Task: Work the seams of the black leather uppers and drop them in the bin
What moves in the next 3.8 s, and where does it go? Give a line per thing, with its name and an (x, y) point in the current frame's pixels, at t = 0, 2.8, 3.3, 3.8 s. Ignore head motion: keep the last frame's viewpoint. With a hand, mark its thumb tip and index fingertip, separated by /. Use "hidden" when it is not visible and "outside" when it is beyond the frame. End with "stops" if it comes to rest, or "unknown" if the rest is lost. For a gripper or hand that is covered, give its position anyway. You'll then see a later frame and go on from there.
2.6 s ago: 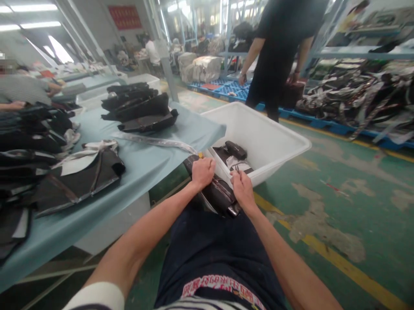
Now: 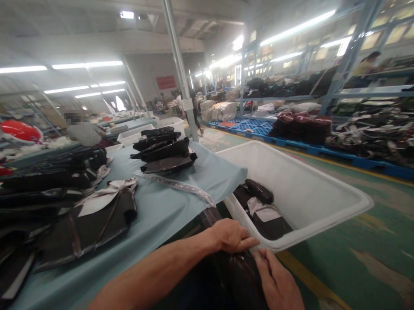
black leather upper with brown straps: (236, 258) (225, 252) (231, 256) (253, 289)
right hand: (255, 254)/(250, 262) (232, 256)/(237, 246) (244, 269)/(247, 257) outside/(274, 289)

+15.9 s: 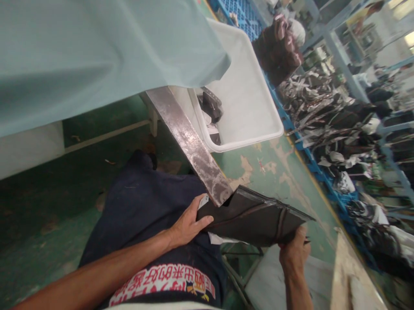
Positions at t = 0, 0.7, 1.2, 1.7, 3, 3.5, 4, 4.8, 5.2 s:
black leather upper with brown straps: (256, 220) (256, 216) (254, 213) (252, 212) (244, 214) (222, 201) (195, 167) (180, 146) (179, 145)
small dark hand tool: (307, 243) (306, 239) (303, 236) (305, 234) (295, 200) (289, 236) (255, 230) (215, 223) (244, 208)
left hand: (212, 216)/(208, 195) (210, 217)/(209, 193) (211, 213)/(208, 191) (208, 215)/(206, 191) (215, 241)/(208, 225) (161, 173)/(167, 168) unknown
right hand: (298, 222)/(287, 234) (299, 222)/(290, 225) (295, 218)/(287, 227) (299, 217)/(289, 224) (284, 188)/(280, 201) (269, 218)/(262, 212) (210, 203)/(230, 186) (209, 213)/(209, 210) (243, 201)/(227, 201)

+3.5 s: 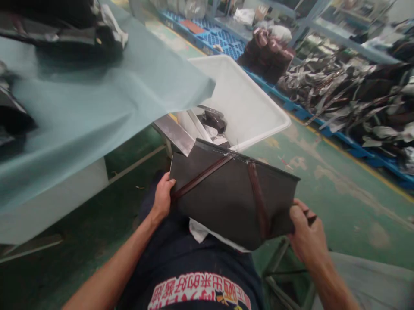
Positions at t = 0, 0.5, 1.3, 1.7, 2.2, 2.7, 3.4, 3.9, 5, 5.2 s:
black leather upper with brown straps: (232, 195) (200, 169) (187, 155) (184, 154) (190, 157) (193, 161) (190, 157) (192, 150) stops
small dark hand tool: (310, 219) (274, 220) (234, 222) (258, 200) hidden hidden (213, 148) (215, 150) (214, 154) (219, 156)
right hand: (281, 203)/(278, 202) (219, 196)/(237, 180) (226, 212)/(226, 210) (253, 192)/(240, 197) (202, 150)/(206, 152) (196, 145)/(200, 150) (201, 151)/(202, 154) (203, 153)/(203, 153) (205, 157)/(207, 153) (209, 160)/(212, 157)

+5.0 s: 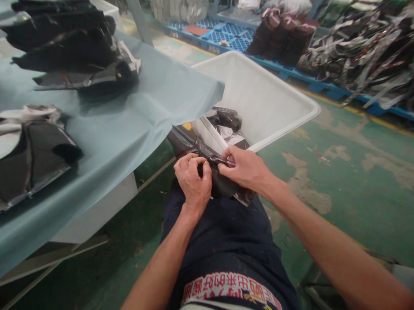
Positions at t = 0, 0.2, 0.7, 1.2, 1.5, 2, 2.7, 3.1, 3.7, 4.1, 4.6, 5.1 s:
small dark hand tool: (230, 161) (236, 162) (234, 163) (243, 170) (249, 174) (251, 177) (236, 160) (243, 172) (240, 167) (238, 164) (236, 161) (230, 160)
left hand: (203, 162)/(205, 162) (206, 162)/(205, 161) (215, 165)/(205, 160) (214, 165)/(205, 160) (218, 170)/(207, 160) (225, 179)/(208, 159) (214, 173)/(207, 161) (222, 171)/(208, 162) (222, 170)/(210, 162) (234, 182)/(212, 162) stops
right hand: (221, 165)/(222, 160) (226, 168)/(228, 164) (224, 167)/(228, 165) (229, 170)/(235, 167) (236, 178)/(239, 174) (241, 185)/(238, 174) (218, 165)/(228, 166) (227, 178)/(234, 172) (242, 188)/(236, 174) (249, 182)/(242, 175) (221, 167)/(232, 164) (218, 162)/(225, 162)

